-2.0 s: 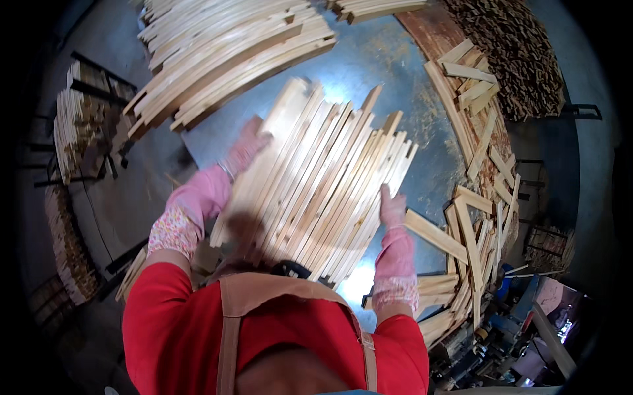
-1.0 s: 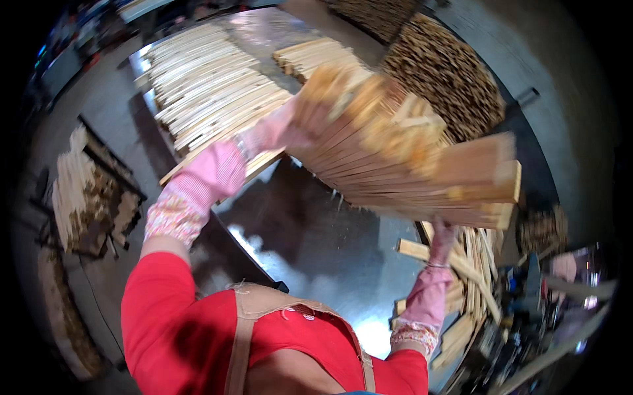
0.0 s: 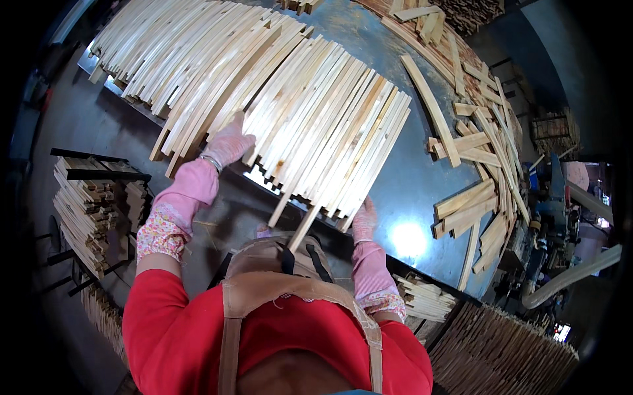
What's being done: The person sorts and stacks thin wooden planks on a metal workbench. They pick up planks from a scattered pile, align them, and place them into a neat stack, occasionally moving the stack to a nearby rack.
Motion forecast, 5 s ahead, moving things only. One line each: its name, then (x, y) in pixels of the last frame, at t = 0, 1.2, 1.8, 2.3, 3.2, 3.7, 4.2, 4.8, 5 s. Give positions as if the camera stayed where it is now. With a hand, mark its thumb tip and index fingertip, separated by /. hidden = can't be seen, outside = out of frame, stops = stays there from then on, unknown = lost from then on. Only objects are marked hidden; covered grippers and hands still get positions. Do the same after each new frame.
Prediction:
wide bundle of pale planks: (324, 128) (325, 142) (327, 136) (289, 120) (107, 119) (107, 119) (107, 119) (107, 119) (176, 101)
small bunch of long planks: (213, 89) (212, 99) (221, 88) (211, 103) (69, 236) (69, 261) (80, 260) hidden hidden
left hand: (252, 141)/(240, 122) (237, 119)/(225, 111) (211, 124)/(186, 92) (196, 115)/(200, 97) (73, 242)/(73, 248) (80, 261)/(76, 272) (88, 255)/(88, 262) (71, 222)/(68, 224) (100, 190)/(94, 177)
right hand: (359, 200)/(361, 194) (400, 141)/(407, 135) (365, 144)/(387, 138) (364, 157)/(382, 153) (222, 122)/(244, 109) (163, 122)/(179, 106) (158, 112)/(173, 94) (276, 148)/(306, 145) (342, 182)/(371, 186)

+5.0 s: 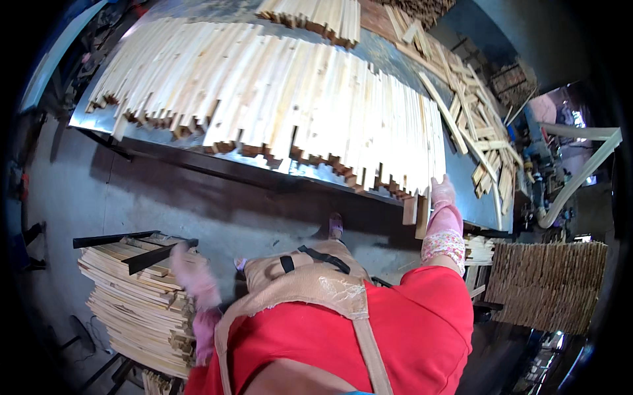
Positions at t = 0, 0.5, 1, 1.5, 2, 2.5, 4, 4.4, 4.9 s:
wide bundle of pale planks: (398, 136) (419, 133) (426, 130) (432, 112) (259, 35) (153, 65) (164, 67) stops
long yellowish plank: hidden hidden hidden hidden hidden hidden (360, 130) (324, 105) (328, 115)
smooth tan plank: (444, 111) (444, 111) (444, 111) (444, 111) (444, 111) (444, 111) (444, 111) (436, 107) (423, 116)
left hand: (200, 265)/(180, 252) (370, 205)/(358, 202) (373, 146)/(356, 140) (376, 125)/(358, 119) (201, 67)/(206, 65) (116, 65)/(115, 70) (328, 130)/(347, 104) (313, 139)/(294, 116) (423, 143)/(415, 145)
right hand: (432, 178)/(445, 175) (444, 168)/(436, 171) (450, 152)/(436, 153) (466, 145)/(448, 141) (356, 53)/(332, 59) (197, 57)/(209, 67) (410, 163)/(398, 156) (438, 152)/(447, 141) (430, 143)/(424, 143)

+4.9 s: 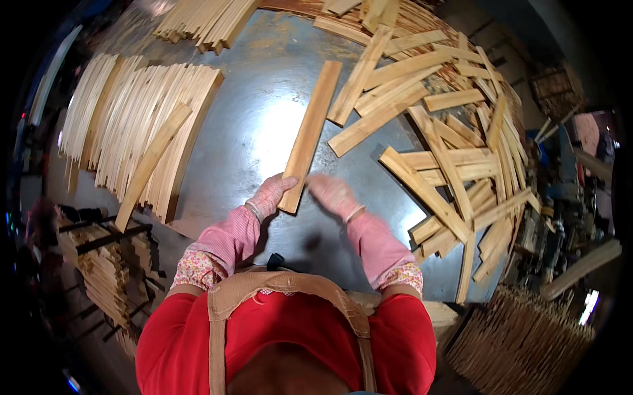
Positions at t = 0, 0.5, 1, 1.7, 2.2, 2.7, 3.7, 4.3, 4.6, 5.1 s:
smooth tan plank: (312, 133) (268, 52) (256, 5) hidden hidden hidden hidden hidden hidden hidden
pale knotty plank: (361, 74) (359, 65) (371, 97) (191, 150) (187, 157) (187, 157) hidden hidden hidden hidden
flat pale plank: (380, 118) (380, 118) (380, 118) (388, 124) (322, 168) (282, 160) (259, 7) stops
yellow knotty plank: (426, 193) (426, 193) (426, 193) (426, 193) (424, 199) (353, 171) (199, 144) hidden hidden hidden
short pale plank: hidden hidden (397, 35) (397, 35) (397, 35) (397, 35) (397, 35) (413, 14) hidden hidden
orange-tan plank: (342, 31) (342, 31) (342, 31) (342, 31) (342, 31) (342, 31) (342, 31) (342, 31) (360, 36) (366, 57)
pair of tan planks: (401, 77) (401, 77) (401, 77) (401, 77) (401, 77) (401, 77) (401, 77) (401, 77) (399, 75) (413, 110)
left hand: (293, 179)/(296, 177) (252, 111)/(242, 109) (247, 41)/(241, 30) (175, 208)/(165, 187) (296, 187)/(298, 185) (268, 179)/(286, 187) (243, 25)/(242, 15) (301, 44)/(302, 27) (322, 39)/(319, 20) (319, 76)/(309, 61)
right hand: (311, 179)/(312, 174) (331, 112)/(352, 99) (360, 149)/(358, 141) (342, 158)/(371, 151) (394, 202)/(403, 182) (348, 142)/(355, 145) (365, 65)/(386, 59) (398, 33)/(413, 36) (384, 77)/(407, 66) (408, 127)/(430, 127)

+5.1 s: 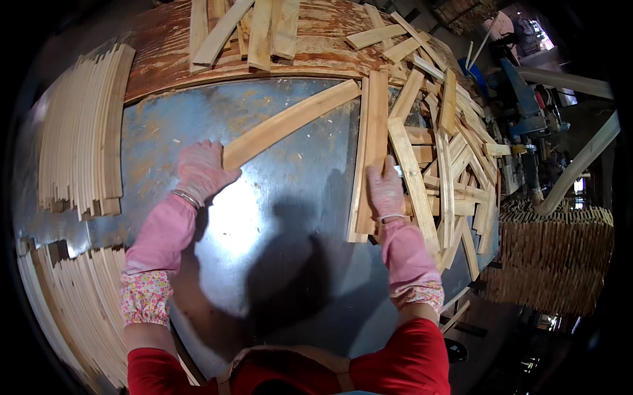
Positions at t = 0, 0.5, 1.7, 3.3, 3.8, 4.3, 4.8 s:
orange-tan plank: (290, 121) (246, 241) (167, 349) hidden hidden hidden hidden
pair of tan planks: (370, 153) (308, 247) (177, 331) (196, 350) hidden hidden hidden
pair of pale planks: hidden hidden (404, 239) (343, 300) (185, 328) (208, 350) (208, 350)
long pale plank: hidden hidden hidden (435, 177) (435, 177) (366, 174) (352, 247)
brown-streaked plank: hidden hidden hidden (461, 216) (450, 202) (432, 229) (405, 242)
dark-patched plank: hidden hidden hidden (425, 232) (425, 232) (392, 278) (371, 279)
left hand: (238, 172)/(214, 152) (223, 285)/(244, 282) (211, 367)/(202, 358) (325, 308)/(306, 303) (196, 355)/(172, 350) (360, 239)/(344, 210) (324, 291)/(324, 281)
right hand: (370, 173)/(393, 157) (312, 254)/(304, 229) (224, 355)/(220, 338) (337, 345)/(332, 314) (446, 205)/(448, 183) (423, 211)/(417, 202) (386, 279)/(406, 254)

